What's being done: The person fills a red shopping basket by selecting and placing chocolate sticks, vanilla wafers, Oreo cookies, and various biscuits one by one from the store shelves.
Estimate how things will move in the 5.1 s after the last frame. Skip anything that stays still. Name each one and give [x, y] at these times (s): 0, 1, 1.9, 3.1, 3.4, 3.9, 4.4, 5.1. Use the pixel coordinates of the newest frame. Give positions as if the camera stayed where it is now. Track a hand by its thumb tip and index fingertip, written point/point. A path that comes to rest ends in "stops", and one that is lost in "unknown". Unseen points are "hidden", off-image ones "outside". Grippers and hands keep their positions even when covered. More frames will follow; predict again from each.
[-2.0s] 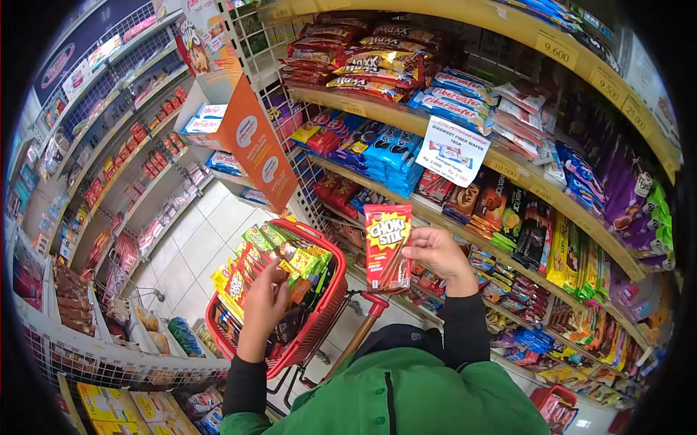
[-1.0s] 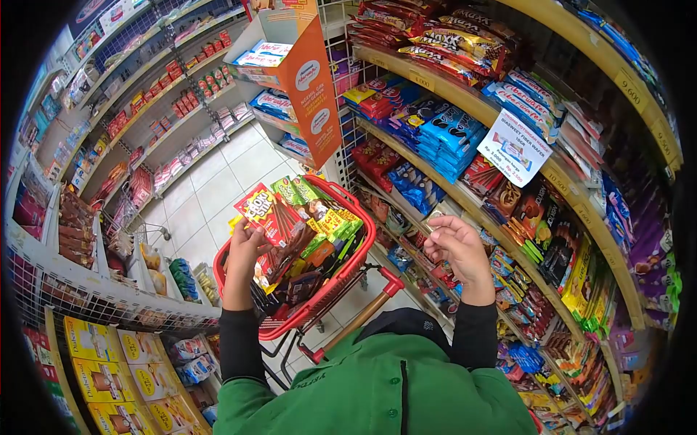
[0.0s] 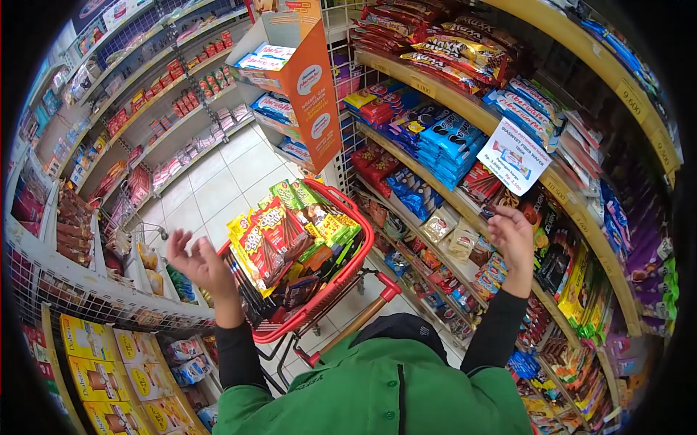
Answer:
red Choki Stix packet: hidden hidden [453, 225] [250, 233] [260, 244] [253, 252] stops
left hand: [200, 241]/[175, 232] [269, 261]/[256, 248] [278, 253]/[272, 238] [250, 241]/[223, 225] [249, 248]/[221, 233] [184, 270]/[166, 268] [229, 273]/[218, 267] [254, 298]/[237, 290]
right hand: [496, 218]/[496, 209] [495, 170]/[501, 165] [474, 221]/[470, 218] [397, 275]/[390, 265] [405, 269]/[399, 259] [423, 259]/[420, 251] [452, 249]/[448, 241] [464, 162]/[462, 162]

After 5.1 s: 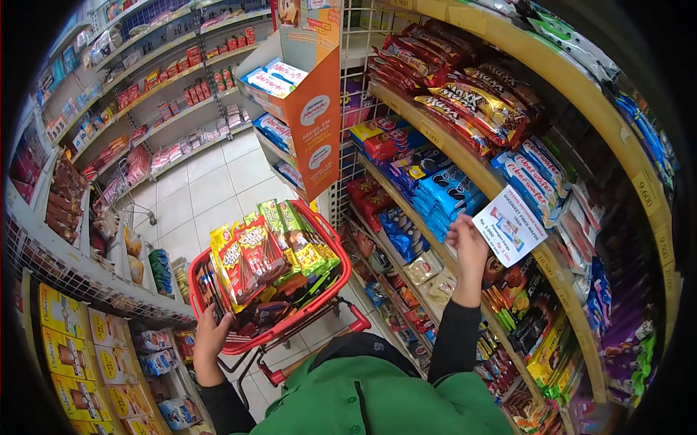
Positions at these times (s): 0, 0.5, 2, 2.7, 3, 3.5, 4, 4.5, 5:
blue Vanilla cookie packet: hidden [464, 197] [221, 293] [206, 302] stops
blue Vanilla cookie packet: hidden hidden hidden hidden [449, 214] [463, 202] [458, 212] [424, 264] [398, 280]
left hand: [228, 316]/[213, 304] [234, 317]/[219, 303] [207, 287]/[210, 280] [198, 297]/[191, 291] stops
right hand: [458, 219]/[457, 218] [450, 195]/[462, 211] [282, 325]/[280, 307] [345, 307]/[349, 291] [402, 261]/[406, 250] [453, 197]/[481, 206] [461, 212]/[464, 219] [428, 282]/[426, 265] [387, 300]/[402, 276]

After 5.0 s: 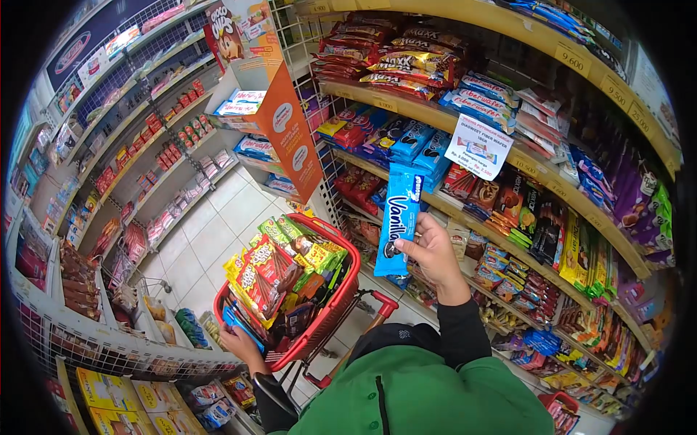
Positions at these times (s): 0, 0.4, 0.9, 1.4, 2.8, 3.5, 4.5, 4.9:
blue Vanilla cookie packet: [242, 327] [240, 329] [236, 327] [219, 333] [222, 319] stops
blue Vanilla cookie packet: [399, 221] [385, 228] [373, 225] [254, 324] [239, 319] stops
blue Vanilla cookie packet: hidden hidden hidden [386, 160] [407, 142] [384, 170] [261, 292] [249, 315]
left hand: [233, 328]/[226, 324] [231, 328]/[224, 325] [231, 329]/[224, 326] [228, 331]/[225, 326] [239, 323]/[237, 325] [239, 322]/[238, 324] [236, 324]/[231, 315] [244, 321]/[237, 313]
right hand: [397, 243]/[402, 219] [387, 250]/[393, 234] [382, 239]/[382, 230] [266, 333]/[259, 310] [399, 135]/[423, 131] [378, 183]/[379, 178] [269, 304]/[265, 277] [271, 335]/[258, 322]

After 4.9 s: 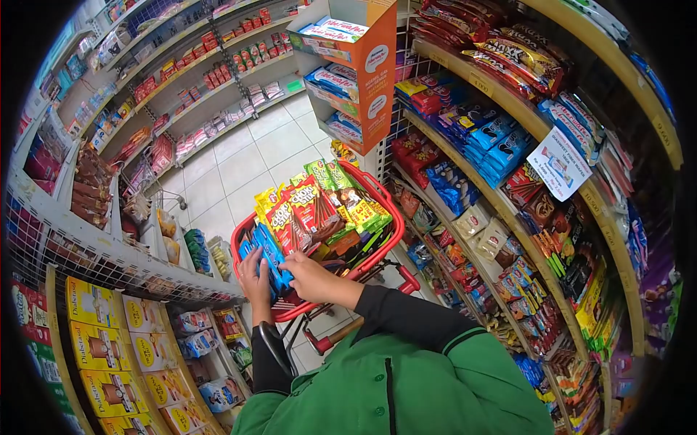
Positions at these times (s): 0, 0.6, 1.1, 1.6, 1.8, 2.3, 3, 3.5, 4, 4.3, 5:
blue Vanilla cookie packet: [271, 256] [259, 264] stops
blue Vanilla cookie packet: [506, 153] [515, 151] [507, 159] [481, 161] [427, 171] [280, 254] [274, 257] stops
blue Vanilla cookie packet: hidden hidden hidden hidden hidden hidden hidden [501, 147] [491, 139] [494, 135] [423, 174]
left hand: [264, 261]/[259, 250] [259, 260]/[256, 253] [259, 261]/[256, 253] [259, 261]/[256, 253] [260, 261]/[256, 252] [242, 264]/[241, 252] [249, 262]/[246, 251] stops
right hand: [292, 284]/[281, 267] [497, 144]/[514, 149] [507, 156]/[533, 153] [484, 180]/[485, 175] [433, 197]/[437, 190] [302, 273]/[295, 259] [398, 198]/[394, 178] [500, 132]/[509, 133] [483, 131]/[502, 134] [489, 130]/[511, 128] [428, 188]/[425, 184]

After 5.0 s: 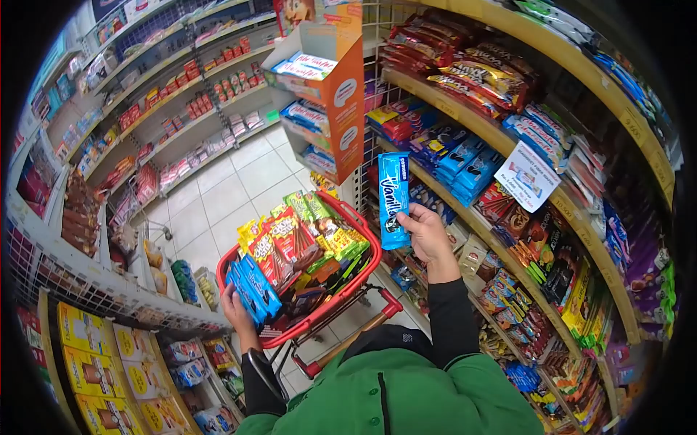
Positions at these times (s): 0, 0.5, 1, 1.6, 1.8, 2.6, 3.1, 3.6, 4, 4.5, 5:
blue Vanilla cookie packet: [394, 200] [289, 267] [253, 287] [260, 285] stops
blue Vanilla cookie packet: hidden hidden hidden [474, 171] [474, 171] [477, 178] [455, 185] [316, 245] [294, 256] [276, 271] [276, 271]
left hand: [234, 294]/[232, 285] [229, 295]/[228, 285] [244, 293]/[242, 281] [263, 296]/[247, 279] [257, 293]/[242, 278] [250, 293]/[240, 279] stops
right hand: [398, 214]/[396, 210] [302, 274]/[300, 270] [266, 297]/[266, 276] [398, 191]/[399, 181] [461, 172]/[463, 166] [471, 173]/[486, 175] [457, 193]/[452, 187] [332, 266]/[328, 251] [309, 288]/[304, 256] [317, 263]/[313, 253] [462, 153]/[480, 155]

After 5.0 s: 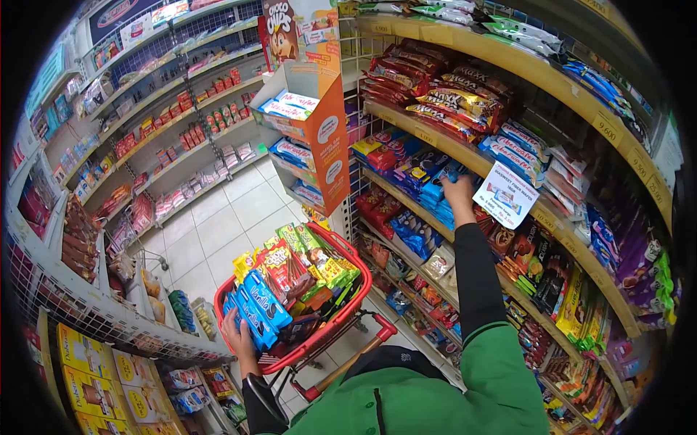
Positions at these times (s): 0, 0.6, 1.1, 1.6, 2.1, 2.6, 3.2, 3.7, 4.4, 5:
blue Vanilla cookie packet: [442, 183] [445, 186] [368, 265] [355, 280] [268, 278] [277, 293] [276, 289] [268, 272] [232, 231] [232, 231]
blue Vanilla cookie packet: hidden hidden [459, 198] [459, 198] [459, 198] [459, 198] [459, 198] [459, 198] [462, 194] [434, 181]
left hand: [243, 322]/[236, 310] [236, 322]/[227, 308] [316, 301]/[313, 270] [342, 286]/[345, 281] [263, 277]/[244, 266] [276, 296]/[253, 282] [278, 291]/[259, 276] [252, 264]/[237, 246] [232, 236]/[222, 219] [235, 235]/[227, 215]
right hand: [444, 178]/[462, 177] [448, 185]/[463, 178] [376, 287]/[382, 271] [368, 314]/[365, 304] [429, 301]/[424, 298] [468, 308]/[464, 303] [467, 299]/[464, 295] [463, 207]/[470, 205] [454, 205]/[467, 209] [436, 203]/[446, 201]

